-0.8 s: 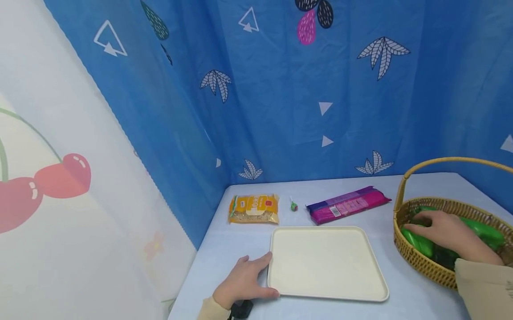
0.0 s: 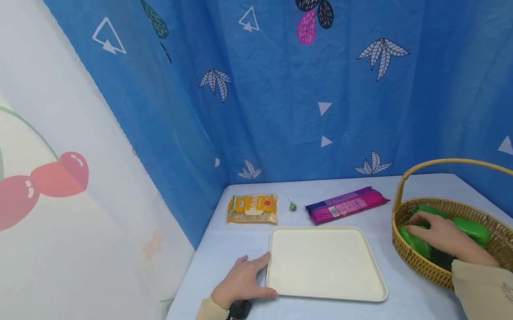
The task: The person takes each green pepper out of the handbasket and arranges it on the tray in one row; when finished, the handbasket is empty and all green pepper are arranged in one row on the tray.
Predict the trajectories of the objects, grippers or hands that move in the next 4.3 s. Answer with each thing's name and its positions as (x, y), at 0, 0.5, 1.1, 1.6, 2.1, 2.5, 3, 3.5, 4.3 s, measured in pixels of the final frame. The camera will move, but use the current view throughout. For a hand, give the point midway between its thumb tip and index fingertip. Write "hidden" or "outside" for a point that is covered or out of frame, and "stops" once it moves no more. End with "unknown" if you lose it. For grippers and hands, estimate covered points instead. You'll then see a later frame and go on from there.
green bell pepper: (416, 240) (414, 232) (413, 231) (401, 213) (301, 229) (283, 232) stops
right hand: (412, 226) (411, 224) (411, 229) (397, 212) (299, 230) (280, 234) (278, 233) (292, 219) (422, 204)

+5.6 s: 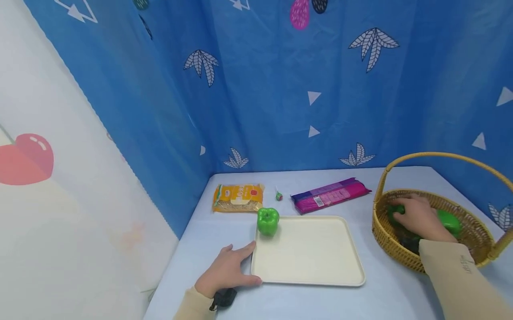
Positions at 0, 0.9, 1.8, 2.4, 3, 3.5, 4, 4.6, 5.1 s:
dark green bell pepper: (399, 214) (398, 211) (398, 193) (299, 219) (291, 222) stops
green bell pepper: (447, 222) (447, 222) (447, 222) (447, 222) (447, 222) (447, 222) (447, 222) (447, 222) (432, 226)
right hand: (398, 211) (397, 208) (398, 189) (300, 217) (292, 219) (292, 219) (298, 214) (391, 182) (425, 201)

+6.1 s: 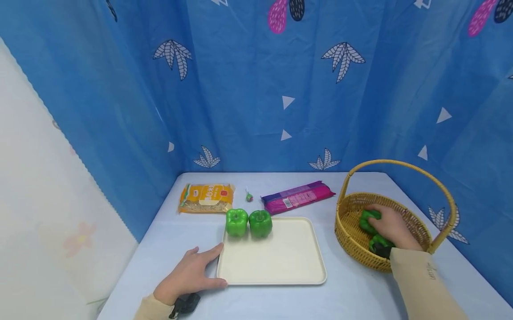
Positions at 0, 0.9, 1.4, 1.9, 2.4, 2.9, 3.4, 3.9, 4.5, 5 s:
green bell pepper: (370, 221) (361, 216) (362, 218) (361, 215) (361, 216) (364, 207) (337, 204) (284, 221) stops
right hand: (369, 215) (370, 207) (373, 209) (363, 212) (362, 212) (365, 204) (339, 203) (284, 222) (283, 219) (311, 201)

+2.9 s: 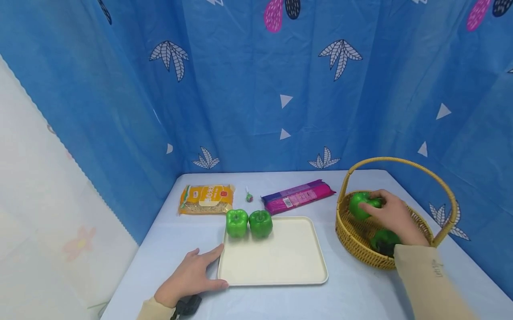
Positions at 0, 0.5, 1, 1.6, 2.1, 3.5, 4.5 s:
green bell pepper: (364, 205) (337, 202) (284, 221) stops
green bell pepper: (384, 240) (384, 240) (384, 240) (384, 240) (384, 240) (374, 233) (372, 227)
right hand: (365, 202) (339, 202) (285, 222) (283, 219) (311, 201) (370, 215) (367, 219)

